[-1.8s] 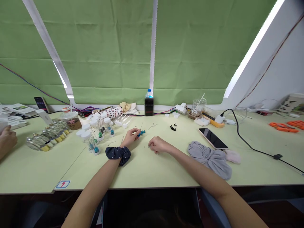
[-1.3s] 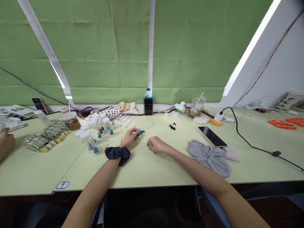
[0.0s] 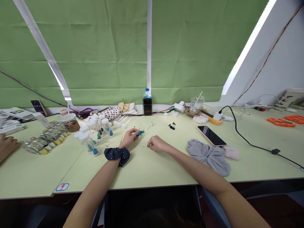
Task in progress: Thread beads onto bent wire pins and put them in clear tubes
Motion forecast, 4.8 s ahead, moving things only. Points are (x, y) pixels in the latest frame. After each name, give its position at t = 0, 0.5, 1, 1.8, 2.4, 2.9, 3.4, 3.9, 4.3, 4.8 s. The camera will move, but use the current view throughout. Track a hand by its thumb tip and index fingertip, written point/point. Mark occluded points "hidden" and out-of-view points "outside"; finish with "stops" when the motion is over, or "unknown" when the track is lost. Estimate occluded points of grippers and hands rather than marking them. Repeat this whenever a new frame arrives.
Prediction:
wire pin with teal beads: (138, 135) (139, 134) (143, 135) (144, 135) stops
tiny dark bead: (147, 146) (147, 141) (146, 134) (146, 135) (146, 135) hidden hidden hidden hidden hidden
left hand: (140, 131)/(140, 133) (139, 130)/(141, 132) (142, 135)/(144, 132) (143, 137)/(145, 133) (144, 139)/(145, 136) stops
right hand: (152, 147)/(148, 148) (151, 142)/(146, 143) (149, 136)/(146, 135) (148, 136)/(144, 136) (148, 136)/(144, 137) (149, 137)/(144, 137) (149, 136)/(147, 137) stops

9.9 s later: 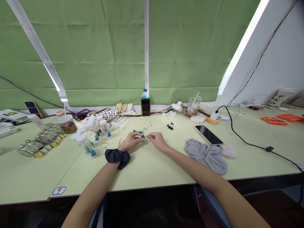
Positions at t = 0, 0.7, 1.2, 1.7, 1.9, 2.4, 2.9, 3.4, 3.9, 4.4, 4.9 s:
wire pin with teal beads: (143, 137) (142, 134) (142, 135) (137, 131) (136, 131) (137, 131) (139, 132) (143, 136) (144, 137) (144, 137) (145, 133)
small black flanged plug: (169, 127) (169, 127) (169, 127) (169, 127) (169, 127) (169, 127) (170, 128) (150, 134) (147, 137) (146, 138) (148, 133)
left hand: (144, 140)/(143, 137) (143, 137)/(144, 134) (144, 137)/(144, 135) (137, 131)/(137, 129) (136, 130)/(136, 128) (136, 130)/(137, 128) (138, 133)/(139, 130) (142, 138)/(144, 134) (143, 139)/(144, 135) (142, 138)/(143, 135) (143, 135)/(144, 132)
right hand: (147, 136)/(147, 139) (151, 139)/(146, 136) (151, 139)/(148, 138) (155, 134)/(154, 137) (155, 135)/(155, 137) (169, 128)/(169, 124) (171, 129)/(171, 128) (149, 136)/(150, 135) (145, 140)/(146, 139) (144, 140)/(146, 139) (146, 136)/(147, 134)

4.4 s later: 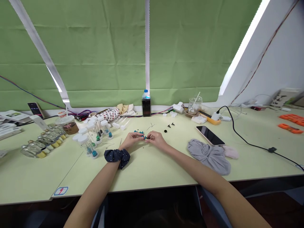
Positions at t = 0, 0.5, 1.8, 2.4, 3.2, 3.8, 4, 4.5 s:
right hand: (145, 141)/(147, 139) (147, 137)/(148, 135) (149, 131)/(149, 139) (149, 131)/(149, 138) (148, 132)/(149, 137) (145, 136)/(147, 139) stops

